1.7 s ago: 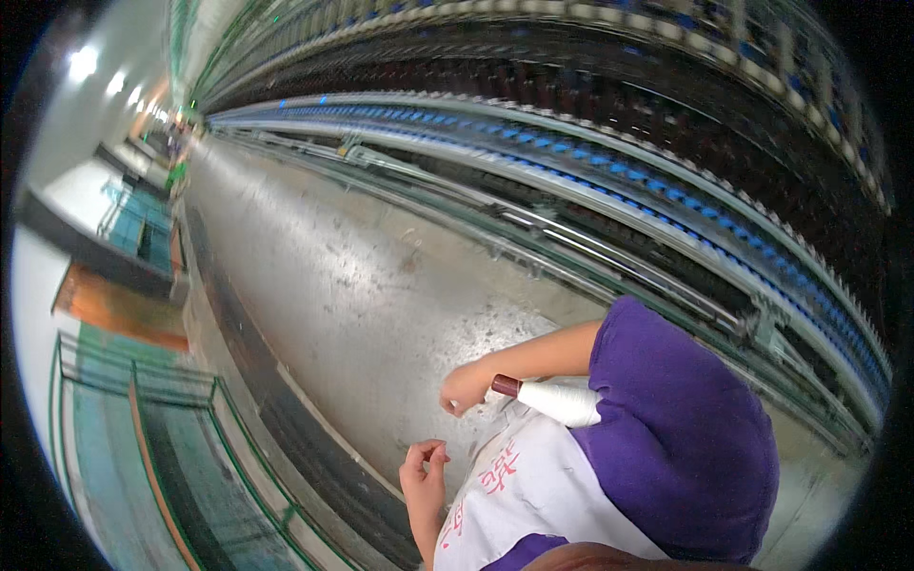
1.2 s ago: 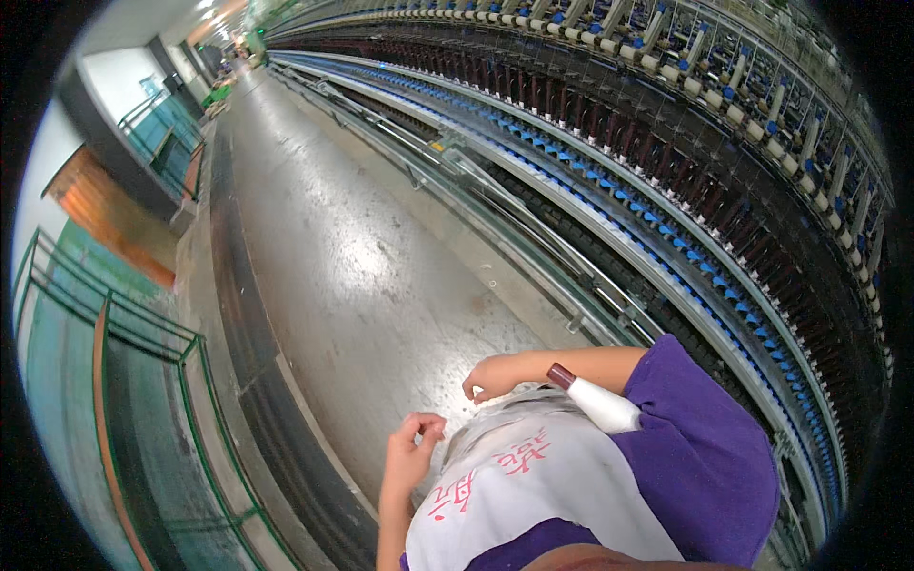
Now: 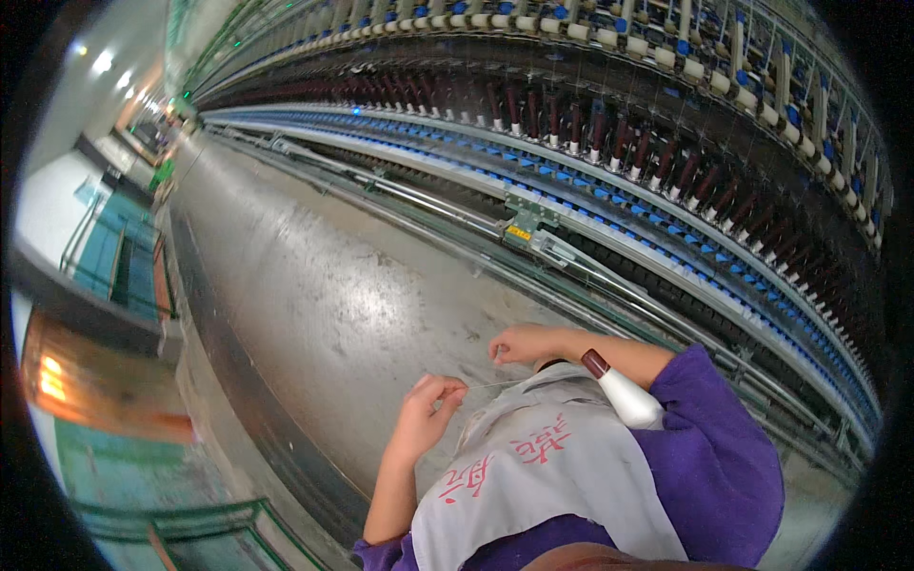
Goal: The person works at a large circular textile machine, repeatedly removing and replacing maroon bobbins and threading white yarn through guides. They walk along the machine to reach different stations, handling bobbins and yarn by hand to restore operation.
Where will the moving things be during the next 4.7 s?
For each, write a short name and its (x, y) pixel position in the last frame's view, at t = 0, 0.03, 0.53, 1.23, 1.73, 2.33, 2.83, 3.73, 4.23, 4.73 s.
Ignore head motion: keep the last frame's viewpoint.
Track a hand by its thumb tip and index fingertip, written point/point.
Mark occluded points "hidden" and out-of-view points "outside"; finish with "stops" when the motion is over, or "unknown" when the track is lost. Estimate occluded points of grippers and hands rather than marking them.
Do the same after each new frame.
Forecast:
white yarn bobbin with maroon tube: (626, 394) (621, 389) (573, 261) (487, 181) (489, 143) (505, 145) (505, 133) (509, 152) (513, 168) (518, 163)
left hand: (459, 395)/(458, 391) (457, 379)/(457, 375) (441, 217)/(442, 215) (421, 129)/(424, 129) (434, 120)/(437, 120) (453, 120)/(457, 120) (451, 121)/(453, 120) (454, 121)/(456, 123) stops
right hand: (499, 365)/(496, 357) (497, 351)/(495, 344) (509, 139)/(509, 142) (535, 72)/(546, 71) (543, 66)/(541, 67) (532, 75)/(530, 82) (539, 67)/(535, 74) (539, 88)/(540, 85) (539, 86)/(546, 93) (541, 88)/(546, 93)

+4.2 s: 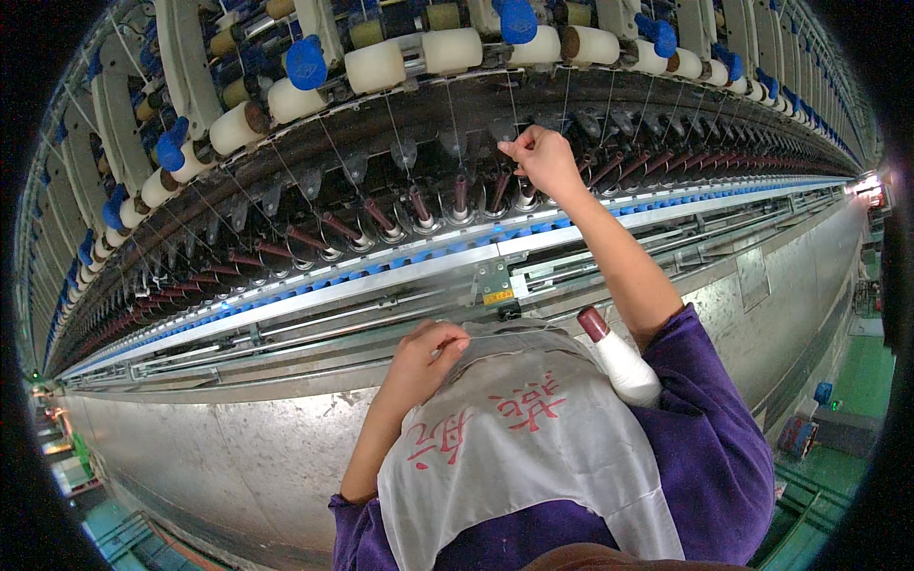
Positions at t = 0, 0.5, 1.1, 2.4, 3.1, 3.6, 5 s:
white yarn bobbin with maroon tube: (621, 360) (630, 354) (628, 364) (546, 324) (487, 320) (507, 319) (651, 357)
left hand: (464, 345)/(462, 340) (464, 347)/(462, 342) (469, 348)/(467, 343) (487, 297)/(480, 310) (425, 317)/(422, 331) (457, 301)/(448, 310) (588, 264)/(596, 282)
right hand: (502, 147)/(521, 156) (513, 153)/(528, 160) (523, 169)/(524, 159) outside outside outside (544, 166)/(534, 136)

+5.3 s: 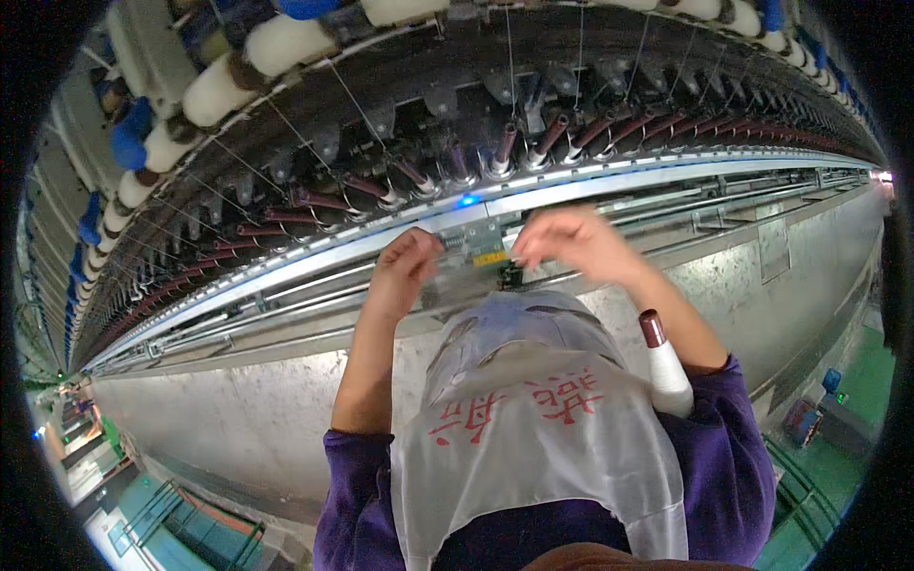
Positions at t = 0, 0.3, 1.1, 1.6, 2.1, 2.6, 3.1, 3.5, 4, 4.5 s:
white yarn bobbin with maroon tube: (665, 367) (686, 347) (692, 347) (688, 344) (665, 342) (689, 320) (689, 326) (677, 335) (662, 356) (627, 390)
white yarn strand: hidden hidden hidden hidden (596, 253) (620, 239) (621, 256) (593, 256) hidden hidden
left hand: (424, 242)/(430, 247) (448, 235)/(444, 234) (474, 207)/(471, 187) (454, 202)/(454, 201) (478, 161)/(477, 151) (465, 248)/(457, 230) (481, 212)/(456, 183) (479, 203)/(454, 175) (484, 202)/(463, 173) (482, 237)/(481, 223)
right hand: (534, 248)/(519, 248) (608, 160)/(593, 166) (615, 180)/(602, 188) (600, 169)/(586, 176) (494, 211)/(492, 212) (573, 201)/(563, 210) (577, 219)/(564, 230) (526, 231)/(521, 234) (502, 244)/(495, 234) (558, 82)/(518, 105)

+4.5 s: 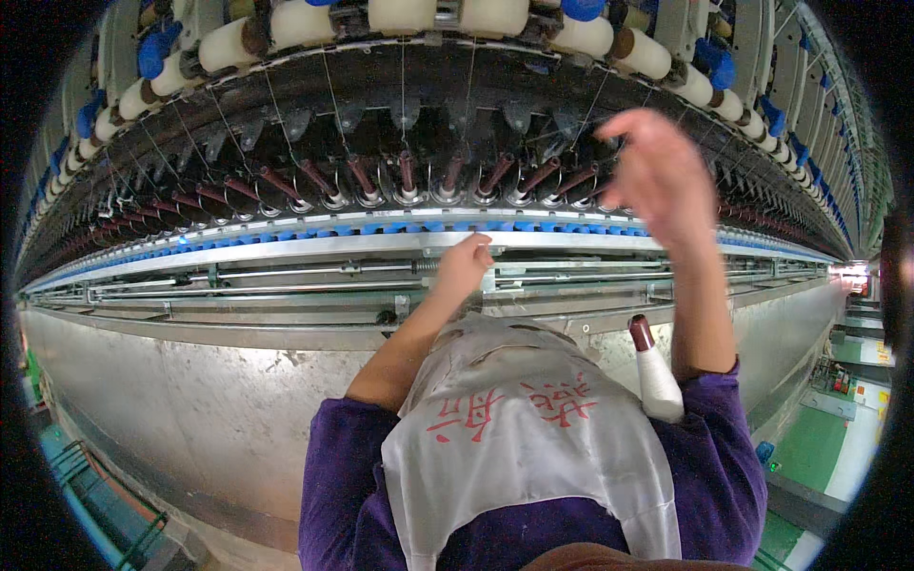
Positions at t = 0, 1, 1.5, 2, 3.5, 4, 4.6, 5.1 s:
white yarn bobbin with maroon tube: (656, 374) (636, 358) (618, 356) (538, 454) (506, 391) (609, 363) (625, 410) (657, 499)
white yarn strand: hidden hidden hidden hidden (366, 445) (428, 343) (458, 383) (703, 227)
left hand: (487, 253)/(487, 241) (533, 363)/(577, 354) (502, 353)/(530, 337) (467, 386)/(471, 380) outside/(293, 551) outside (333, 447)/(336, 454) (380, 496)/(402, 484)
right hand: (646, 130)/(607, 136) (653, 2)/(658, 4) (622, 2)/(625, 0) (469, 199)/(472, 189) (536, 57)/(551, 56) (510, 275)/(514, 269) (671, 99)/(644, 80) (794, 250)/(751, 326)

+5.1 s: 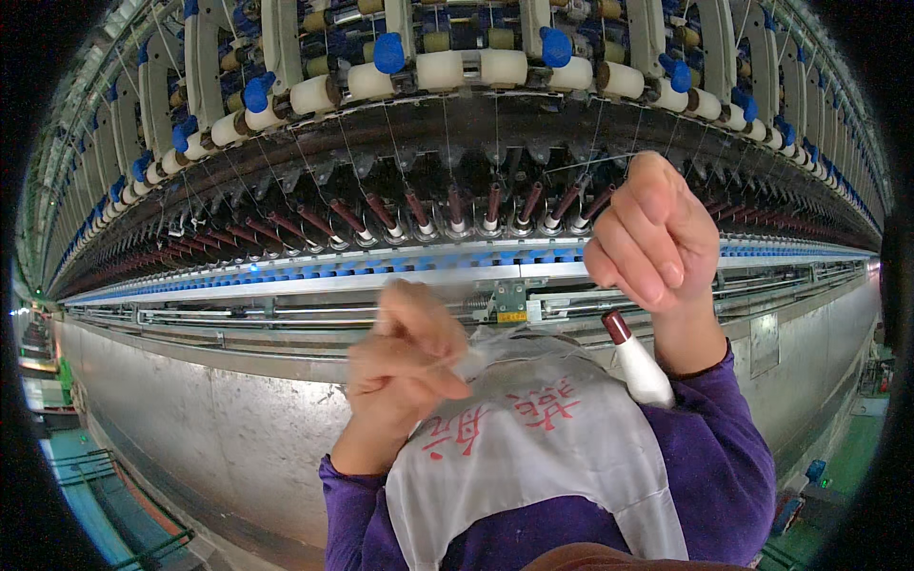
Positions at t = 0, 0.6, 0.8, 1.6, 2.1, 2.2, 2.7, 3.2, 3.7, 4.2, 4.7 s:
white yarn bobbin with maroon tube: (638, 365) (640, 360) (634, 366) (634, 347) (636, 355) (634, 356) (602, 392) (594, 444) (616, 447) (505, 464) (285, 467)
white yarn strand: (588, 161) (633, 130) (582, 110) hidden hidden hidden hidden hidden hidden hidden hidden
left hand: (433, 367)/(449, 385) (195, 411)/(230, 430) (318, 308)/(332, 323) (353, 332)/(366, 341) (364, 322)/(375, 331) (366, 323)/(376, 330) (399, 305)/(423, 297) (427, 351)/(446, 343) (569, 501)/(593, 460) (354, 461)/(366, 454) (213, 437)/(219, 429)
right hand: (683, 168)/(646, 209) (757, 104)/(723, 106) (620, 60)/(620, 66) (606, 31)/(601, 26) (591, 55)/(582, 37) (577, 39)/(579, 30) (430, 302)/(432, 282) (438, 352)/(441, 358) (492, 397)/(507, 396) (361, 430)/(354, 413) (226, 456)/(219, 450)

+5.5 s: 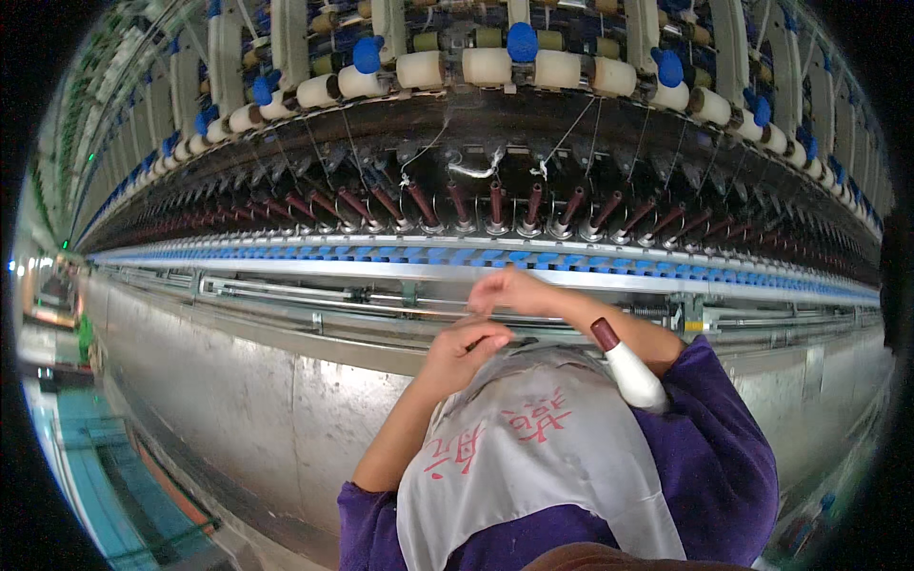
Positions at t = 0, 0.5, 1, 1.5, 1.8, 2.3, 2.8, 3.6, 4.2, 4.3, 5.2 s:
white yarn bobbin with maroon tube: (630, 370) (558, 408) (556, 400) (573, 412) (579, 406) (584, 412) (593, 413) (603, 428) (598, 406) (601, 407) (593, 407)
white fiber tuft: (540, 168) (547, 171) (530, 173) (544, 174) (539, 170) (528, 164) (539, 178) (553, 256) hidden hidden hidden
left hand: (507, 340)/(511, 333) (439, 301)/(448, 302) (431, 297)/(440, 298) (465, 303)/(475, 307) (472, 302)/(480, 306) (477, 306)/(486, 310) (475, 313)/(484, 317) (492, 310)/(500, 316) (474, 309)/(485, 312) stops
right hand: (479, 299)/(475, 299) (552, 179)/(562, 162) (551, 175)/(559, 178) (546, 178)/(553, 168) (550, 172)/(554, 168) (543, 167)/(563, 171) (550, 185)/(561, 183) (551, 259)/(556, 252) (557, 189)/(564, 192) (557, 200)/(565, 194) (542, 176)/(561, 173)

